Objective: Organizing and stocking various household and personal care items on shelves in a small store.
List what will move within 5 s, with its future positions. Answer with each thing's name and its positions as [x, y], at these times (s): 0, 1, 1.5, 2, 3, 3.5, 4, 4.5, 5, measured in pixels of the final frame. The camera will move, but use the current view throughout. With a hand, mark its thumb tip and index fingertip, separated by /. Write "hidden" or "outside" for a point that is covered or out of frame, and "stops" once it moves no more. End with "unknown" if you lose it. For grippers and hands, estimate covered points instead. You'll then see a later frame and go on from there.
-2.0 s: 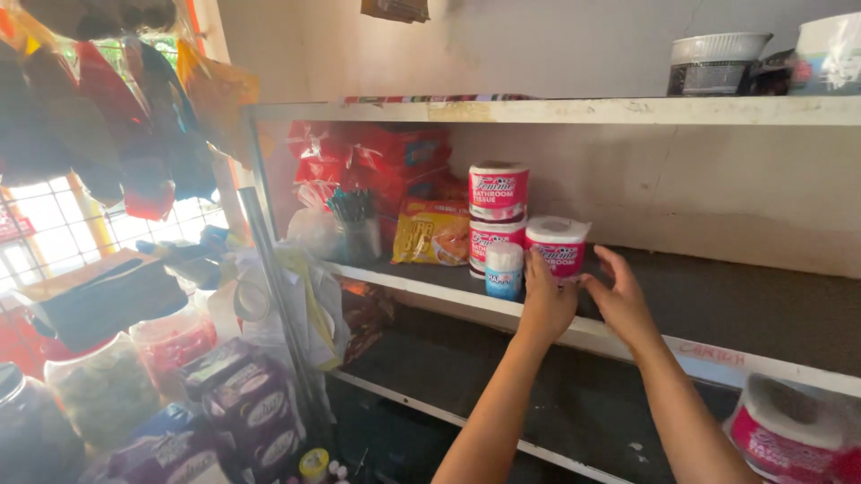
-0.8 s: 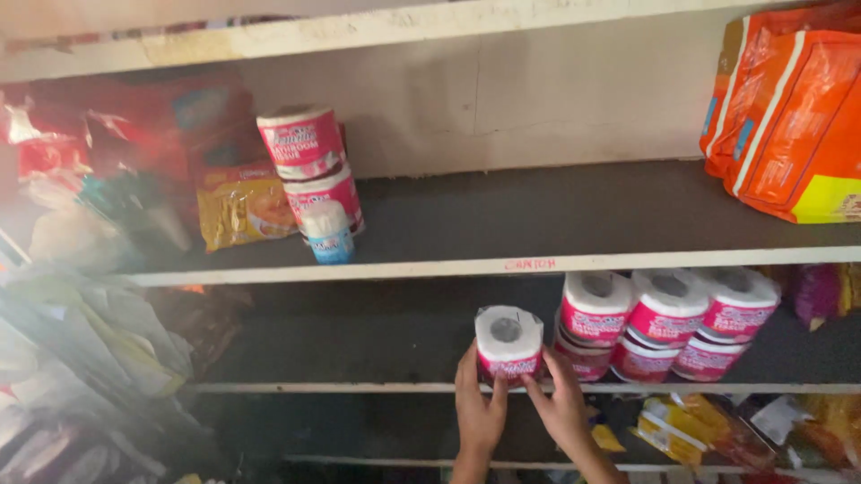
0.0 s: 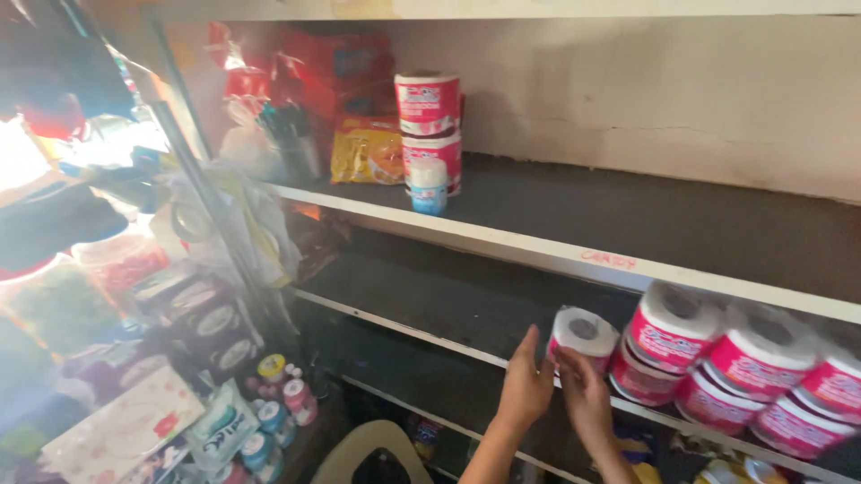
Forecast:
pink-wrapped toilet roll: [583, 339] [576, 351] [572, 357] stops
pink-wrapped toilet roll: [428, 104] [426, 99] [416, 158] [575, 309] [603, 320] stops
blue cotton swab tub: [428, 186] [428, 186] [428, 186] [428, 186] [428, 186] [414, 178] [304, 212] [235, 365] [233, 375]
left hand: [546, 355]/[526, 325] [415, 127]/[397, 106] [396, 200]/[361, 157] [565, 341]/[538, 299] [474, 278]/[456, 247] [409, 208]/[392, 183] [303, 258]/[269, 228] [233, 378]/[211, 357] [227, 379]/[217, 356]
right hand: [561, 367]/[559, 346] [448, 102]/[454, 97] [444, 203]/[465, 173] [573, 371]/[605, 333] [487, 278]/[487, 252] [431, 187]/[452, 158] [305, 247]/[314, 202] [254, 373]/[250, 343] [249, 381]/[241, 355]

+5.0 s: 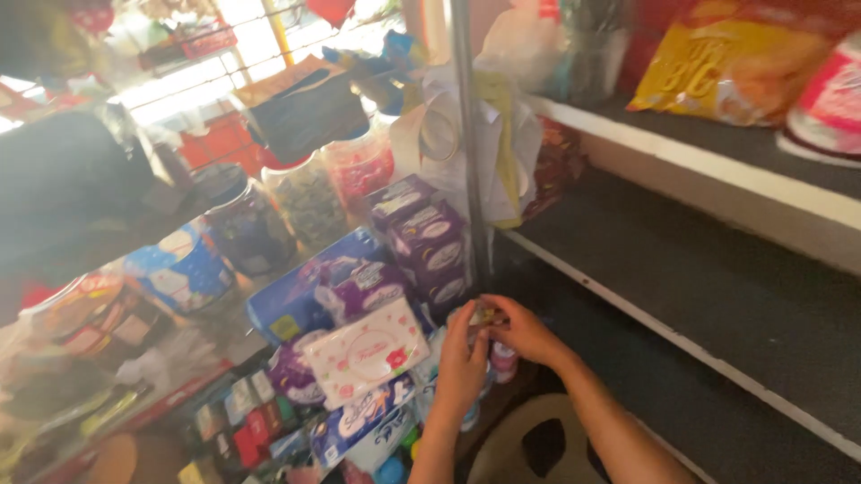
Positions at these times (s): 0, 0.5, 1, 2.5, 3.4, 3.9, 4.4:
pink-wrapped toilet roll: [829, 108] [829, 108] outside outside stops
blue cotton swab tub: [482, 323] hidden hidden [471, 339] stops
white floral tissue pack: [366, 352] [366, 352] [366, 352] [366, 352] [366, 352] [373, 357] [593, 383]
left hand: [485, 331]/[474, 301] [765, 184]/[761, 136] outside outside [380, 439]/[366, 413] unknown
right hand: [489, 330]/[481, 298] [826, 177]/[854, 130] outside outside [517, 449]/[506, 427] [423, 359]/[428, 338] [663, 418]/[675, 407]

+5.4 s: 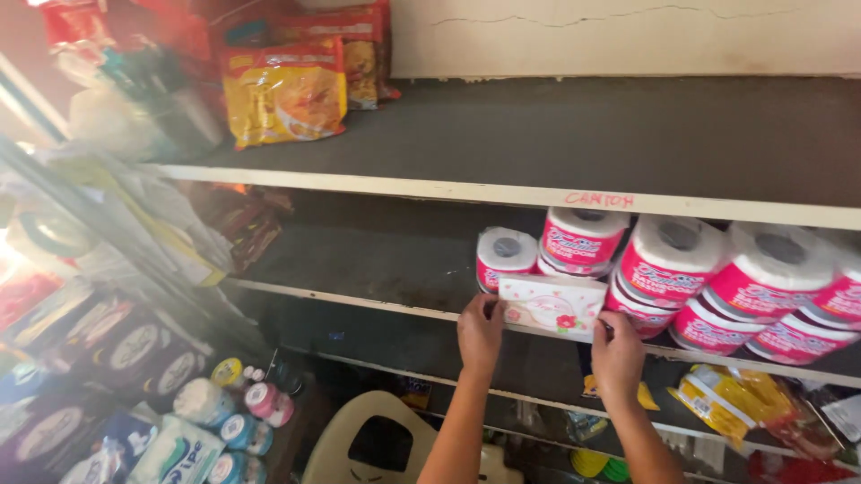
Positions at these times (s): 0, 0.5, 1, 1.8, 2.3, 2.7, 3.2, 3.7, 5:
white floral tissue pack: [552, 307] [545, 305] hidden hidden [560, 282] stops
blue Sisters pad pack: [87, 468] [87, 468] [87, 468] outside [457, 401] [555, 318] [557, 296] stops
blue Sisters pad pack: [118, 437] [118, 437] [118, 437] [118, 437] [118, 437] [118, 437] [118, 437] [118, 437] [138, 483]
left hand: [502, 301]/[497, 299] [480, 316]/[472, 299] [257, 431]/[257, 413] outside [401, 411]/[400, 395] [509, 313]/[503, 302] [512, 294]/[505, 286] [477, 308]/[470, 294] outside
right hand: [597, 320]/[603, 315] [559, 338]/[573, 329] [281, 409]/[280, 396] outside [495, 408]/[503, 396] [590, 338]/[597, 323] [577, 322]/[588, 300] [536, 331]/[538, 319] [174, 435]/[182, 418]

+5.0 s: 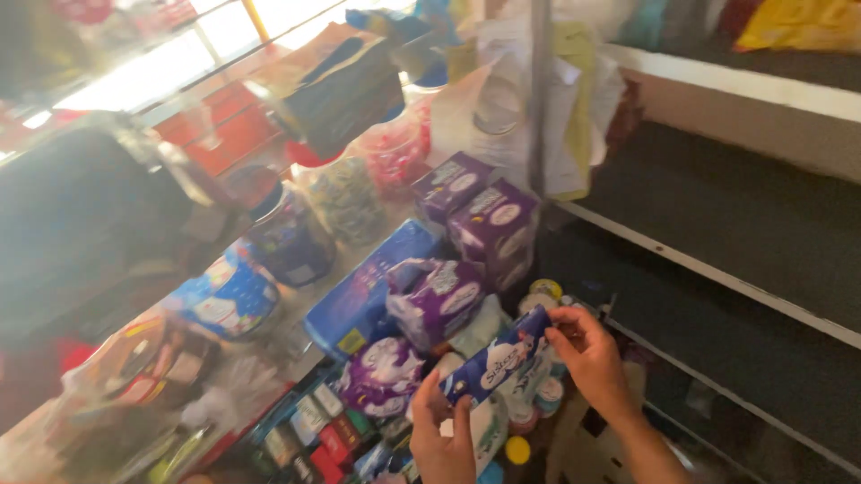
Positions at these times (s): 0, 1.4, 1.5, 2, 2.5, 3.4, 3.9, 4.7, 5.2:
blue Sisters pad pack: [498, 359] outside outside outside stops
white and teal wipes pack: [484, 430] [484, 430] [484, 430] [484, 430] [484, 430] [532, 423] [832, 388] outside outside
left hand: [466, 399]/[434, 374] outside outside outside [550, 441]/[540, 404] [528, 475]/[495, 442] [860, 415]/[840, 374] outside [807, 383]/[806, 345]
right hand: [546, 333]/[547, 318] outside outside outside [558, 392]/[547, 379] [603, 463]/[598, 435] outside outside [807, 330]/[810, 301]

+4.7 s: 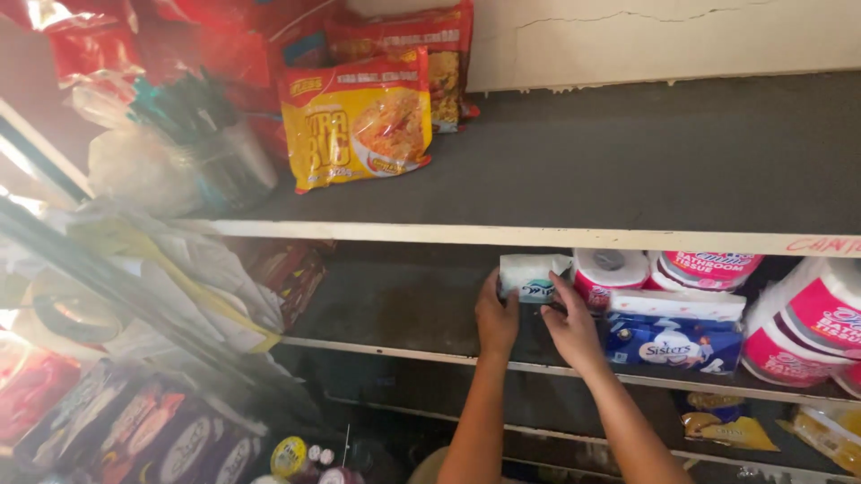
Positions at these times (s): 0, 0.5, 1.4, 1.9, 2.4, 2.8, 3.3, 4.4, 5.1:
white and teal wipes pack: outside outside outside outside [516, 343] [541, 308] stops
white and teal wipes pack: outside outside outside outside outside outside outside outside [500, 406]
left hand: [513, 289]/[498, 267] [445, 470]/[429, 434] outside outside [499, 375]/[483, 352] [530, 330]/[516, 313] [445, 434]/[421, 405] outside [485, 473]/[466, 427]
right hand: [541, 310]/[552, 274] [463, 390]/[458, 361] outside outside [555, 390]/[553, 361] [563, 338]/[571, 312] [469, 388]/[466, 362] outside [524, 451]/[527, 428]

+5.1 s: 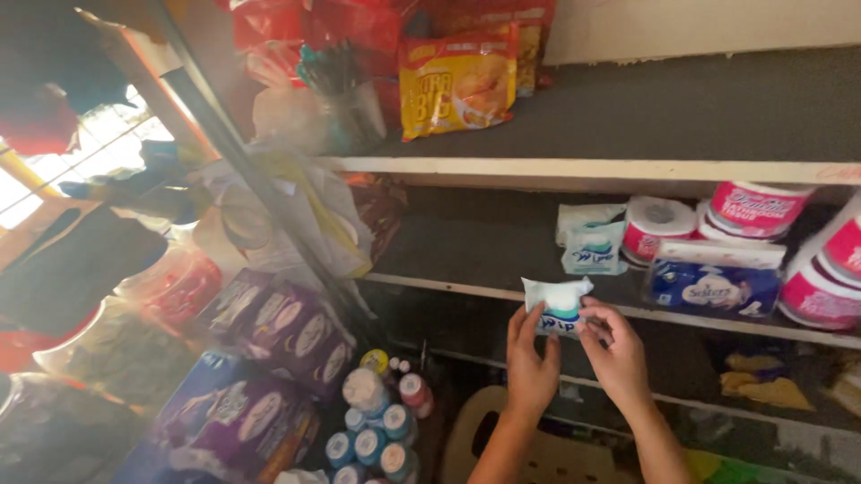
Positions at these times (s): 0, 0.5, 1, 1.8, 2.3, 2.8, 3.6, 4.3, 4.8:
white and teal wipes pack: [557, 305] [608, 273] [614, 275] [614, 275] [614, 275] [614, 275] [614, 275] hidden hidden
white pack with red and blue logo: outside outside outside outside [344, 457] [596, 216] [623, 268] [563, 314] hidden
left hand: [550, 333]/[537, 301] [605, 284]/[593, 259] [554, 322]/[543, 294] outside outside [587, 243]/[567, 215] [592, 293]/[584, 280] [458, 411]/[440, 377] outside
right hand: [579, 326]/[582, 311] [625, 286]/[628, 262] [588, 295]/[586, 282] outside/[305, 468] [389, 458]/[387, 432] [616, 249]/[617, 225] [636, 303]/[637, 282] [464, 383]/[453, 369] outside

